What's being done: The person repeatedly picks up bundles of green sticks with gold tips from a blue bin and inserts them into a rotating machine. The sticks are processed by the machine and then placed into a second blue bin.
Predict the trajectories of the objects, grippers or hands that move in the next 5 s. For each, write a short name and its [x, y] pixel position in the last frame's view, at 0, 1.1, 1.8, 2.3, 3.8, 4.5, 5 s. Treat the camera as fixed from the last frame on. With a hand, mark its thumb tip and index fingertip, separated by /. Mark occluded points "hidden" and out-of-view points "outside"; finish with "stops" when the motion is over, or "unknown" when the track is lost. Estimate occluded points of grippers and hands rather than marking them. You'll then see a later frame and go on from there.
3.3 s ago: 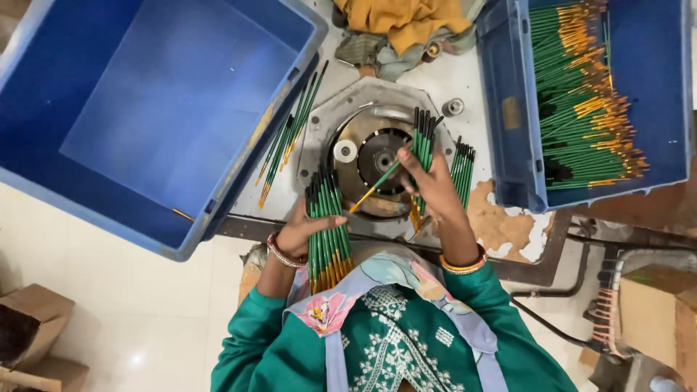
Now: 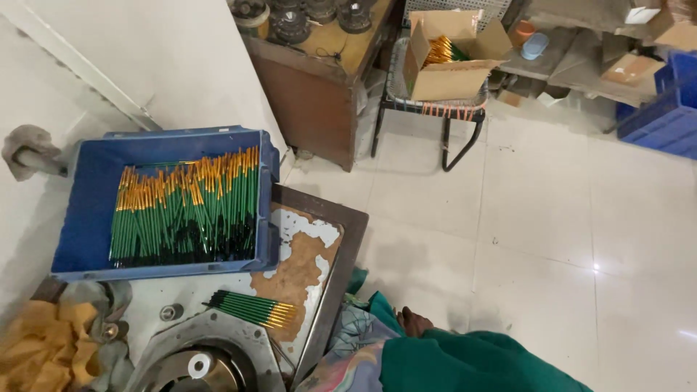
small bunch of green gold-tipped brushes: hidden hidden hidden [134, 367] outside [174, 369] outside
right hand: [394, 314]/[401, 315] [294, 319]/[296, 314] outside [119, 349]/[130, 345] outside [171, 378]/[173, 363] outside

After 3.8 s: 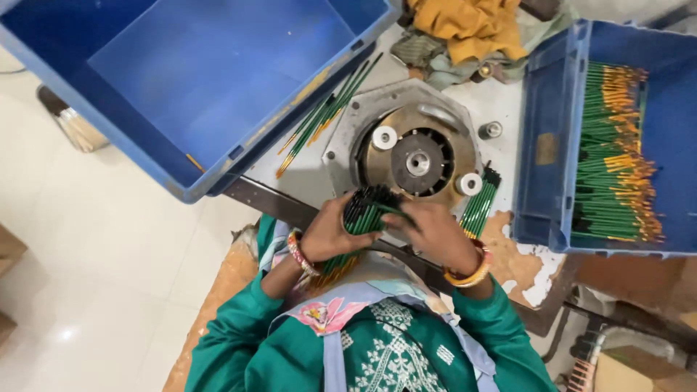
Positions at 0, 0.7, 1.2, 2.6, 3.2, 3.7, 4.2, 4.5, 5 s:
large bundle of green gold-tipped brushes: [357, 226] [316, 226] [346, 221] [351, 213] [327, 221] [340, 225] [330, 221] [325, 215] [337, 220]
small bunch of green gold-tipped brushes: [401, 216] [436, 161] [395, 208] [422, 196] [429, 166] [458, 194] [507, 194] [439, 158] [417, 189]
left hand: [375, 234]/[371, 199] [328, 203]/[327, 191] [361, 230]/[362, 203] [373, 222]/[374, 197] [342, 190]/[339, 181] [357, 212]/[352, 194] [346, 193]/[344, 185] [336, 198]/[333, 188] [356, 223]/[356, 208]
right hand: [392, 217]/[406, 212] [430, 160]/[439, 158] [397, 218]/[404, 205] [422, 194]/[424, 178] [435, 174]/[443, 156] [438, 177]/[436, 166] [483, 178]/[482, 179] [434, 170]/[441, 163] [410, 187]/[412, 179]

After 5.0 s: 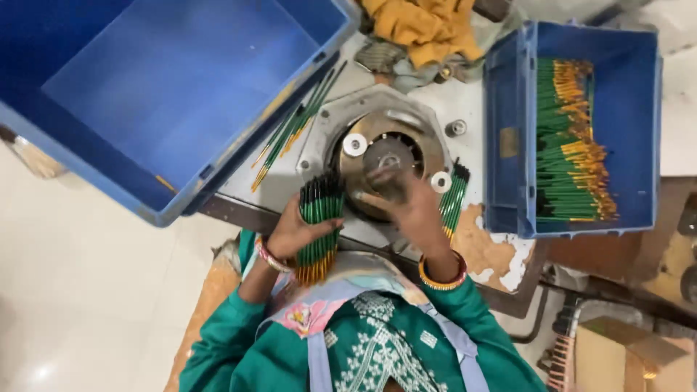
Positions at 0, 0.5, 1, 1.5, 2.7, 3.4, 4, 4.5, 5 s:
large bundle of green gold-tipped brushes: [318, 226] [310, 222] [310, 230] [307, 218] [314, 224] [301, 225] [305, 225] [306, 214] [295, 229]
small bunch of green gold-tipped brushes: [392, 191] [412, 161] [404, 173] [476, 175] [432, 203] [443, 175] [401, 171] [453, 178] [401, 167]
left hand: [337, 228]/[336, 213] [317, 200]/[318, 194] [324, 219]/[320, 207] [327, 217]/[325, 209] [332, 226]/[333, 208] [314, 209]/[311, 199] [321, 214]/[316, 205] [328, 214]/[322, 197] [303, 207]/[302, 201]
right hand: [386, 189]/[387, 181] [425, 180]/[429, 169] [402, 179]/[405, 163] [448, 175]/[447, 176] [401, 204]/[404, 198] [424, 171]/[428, 162] [401, 177]/[407, 166] [421, 183]/[426, 196] [399, 179]/[410, 156]

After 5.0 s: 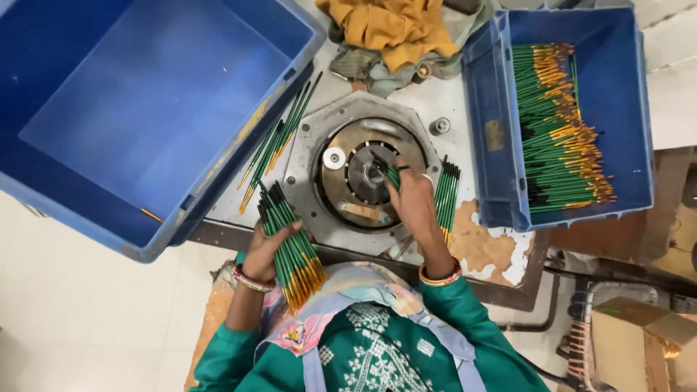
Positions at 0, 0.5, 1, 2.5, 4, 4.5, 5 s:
large bundle of green gold-tipped brushes: [290, 246] [312, 243] [295, 244] [285, 239] hidden [293, 241] [299, 240]
small bunch of green gold-tipped brushes: [390, 172] [420, 184] [468, 197] [389, 166] [373, 198] [456, 178] [389, 165]
left hand: [295, 224]/[294, 217] [331, 240]/[324, 223] [302, 217]/[299, 211] [292, 220]/[291, 214] unknown
right hand: [389, 184]/[397, 160] [391, 186]/[395, 172] [437, 179]/[440, 175] [389, 178]/[396, 158] [386, 199]/[386, 167] [433, 169]/[444, 166] [393, 178]/[399, 170]

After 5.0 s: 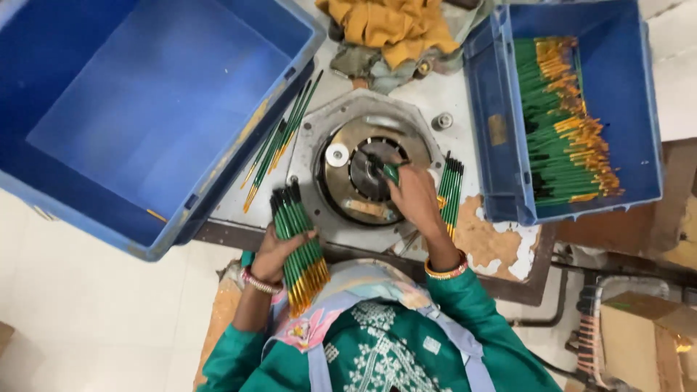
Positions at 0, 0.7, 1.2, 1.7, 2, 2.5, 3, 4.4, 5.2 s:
large bundle of green gold-tipped brushes: [298, 246] [318, 249] [293, 244] [308, 253] [316, 245] [297, 252] [327, 246] [273, 238] [316, 255]
small bunch of green gold-tipped brushes: [388, 171] [385, 229] [395, 174] [431, 183] [411, 214] [389, 176] [376, 233] [571, 159] hidden
left hand: [307, 234]/[307, 221] [336, 246]/[331, 223] [302, 226]/[301, 220] [323, 247]/[316, 227] [334, 241]/[330, 225] [305, 234]/[304, 223] [340, 249]/[334, 221] [285, 231]/[278, 218] [339, 253]/[337, 236]
right hand: [392, 184]/[398, 176] [377, 232]/[382, 220] [396, 185]/[403, 160] [397, 190]/[398, 176] [389, 218]/[400, 213] [388, 182]/[393, 159] [369, 235]/[379, 224] [558, 174]/[565, 151] [419, 210]/[413, 207]

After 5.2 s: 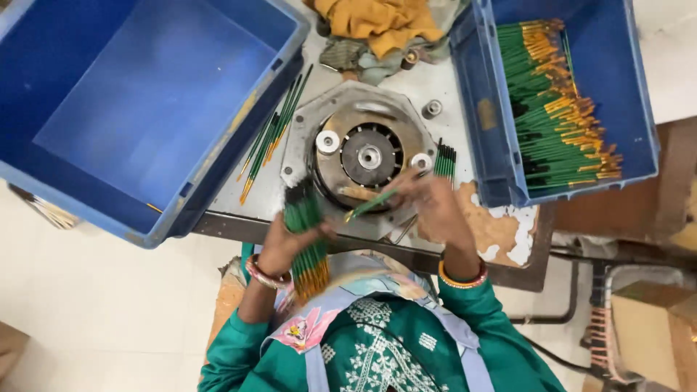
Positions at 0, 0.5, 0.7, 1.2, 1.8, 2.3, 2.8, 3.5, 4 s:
large bundle of green gold-tipped brushes: [306, 240] [289, 232] [294, 235] [314, 231] [287, 230] [294, 238] [311, 226] [295, 239] [310, 235]
small bunch of green gold-tipped brushes: [381, 198] [380, 155] [380, 151] [382, 158] [454, 156] [381, 156] [359, 205] [384, 156] [353, 216]
left hand: [329, 236]/[326, 220] [301, 219]/[299, 211] [308, 228]/[306, 213] [334, 238]/[331, 230] [299, 216]/[297, 200] [305, 225]/[302, 215] [325, 232]/[324, 215] [301, 224]/[301, 214] [329, 233]/[325, 217]
right hand: [403, 187]/[398, 186] [378, 152]/[385, 154] [379, 153]/[381, 153] [383, 150]/[381, 154] [449, 138]/[446, 140] [375, 158]/[379, 154] [362, 203]/[370, 195] [382, 159]/[386, 153] [373, 213]/[368, 205]

